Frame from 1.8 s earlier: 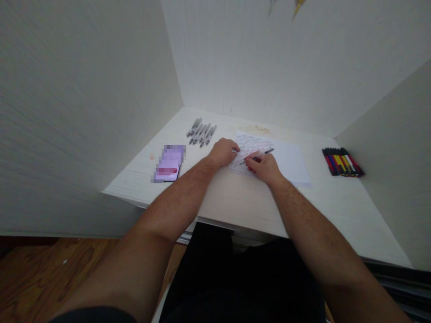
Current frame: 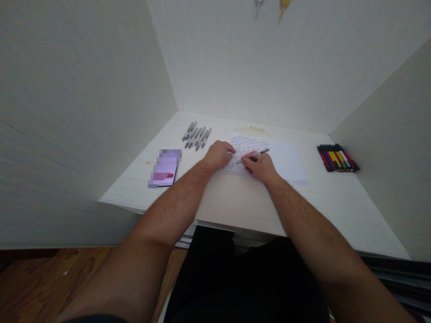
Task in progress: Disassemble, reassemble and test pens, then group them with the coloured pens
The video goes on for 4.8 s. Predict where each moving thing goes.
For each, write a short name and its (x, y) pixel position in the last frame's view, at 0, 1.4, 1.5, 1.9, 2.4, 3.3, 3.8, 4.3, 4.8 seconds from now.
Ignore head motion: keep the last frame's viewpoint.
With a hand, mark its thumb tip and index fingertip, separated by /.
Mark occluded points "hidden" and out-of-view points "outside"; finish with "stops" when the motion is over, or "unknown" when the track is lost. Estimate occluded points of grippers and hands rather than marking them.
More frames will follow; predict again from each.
right hand: (244, 159)/(243, 161) (244, 159)/(243, 161) (242, 162)/(242, 164) (242, 161)/(242, 164) (242, 162)/(242, 165) (245, 159)/(245, 165) (249, 155)/(248, 158) (256, 153)/(252, 142) (257, 145)/(262, 146)

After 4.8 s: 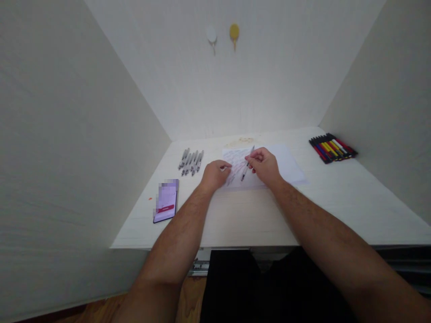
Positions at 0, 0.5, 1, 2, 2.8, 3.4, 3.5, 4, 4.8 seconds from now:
clear pen cap: (226, 167) (236, 168) (237, 170) (236, 169) (235, 169) (235, 168) (235, 167) (232, 165) (225, 161)
left hand: (229, 169)/(231, 167) (241, 170)/(240, 168) (239, 171)/(239, 171) (238, 170)/(238, 170) (238, 170)/(238, 171) (238, 169)/(238, 169) (237, 168)/(237, 169) (234, 167)/(235, 165) (230, 162)/(228, 158)

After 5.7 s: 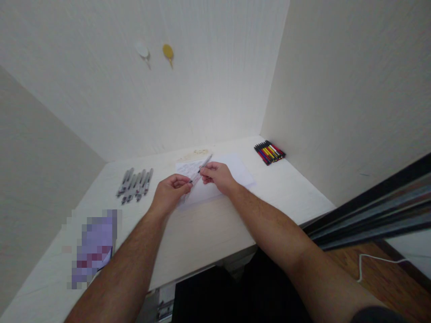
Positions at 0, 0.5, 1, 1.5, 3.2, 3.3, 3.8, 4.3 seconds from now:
clear gel pen with dark grip: (203, 165) (200, 165) (212, 156) (250, 140) hidden hidden (273, 152) (273, 152)
left hand: (194, 186)/(188, 181) (198, 188)/(191, 186) (181, 183)/(180, 183) (183, 185)/(182, 184) (183, 185)/(183, 185) (183, 185)/(183, 185) (182, 188)/(185, 187) (169, 186)/(172, 184)
right hand: (198, 169)/(202, 170) (193, 179)/(198, 177) (209, 164)/(210, 161) (257, 146)/(257, 148) (278, 150)/(281, 149) (278, 150)/(282, 149) (241, 155)/(243, 155) (209, 171)/(211, 172)

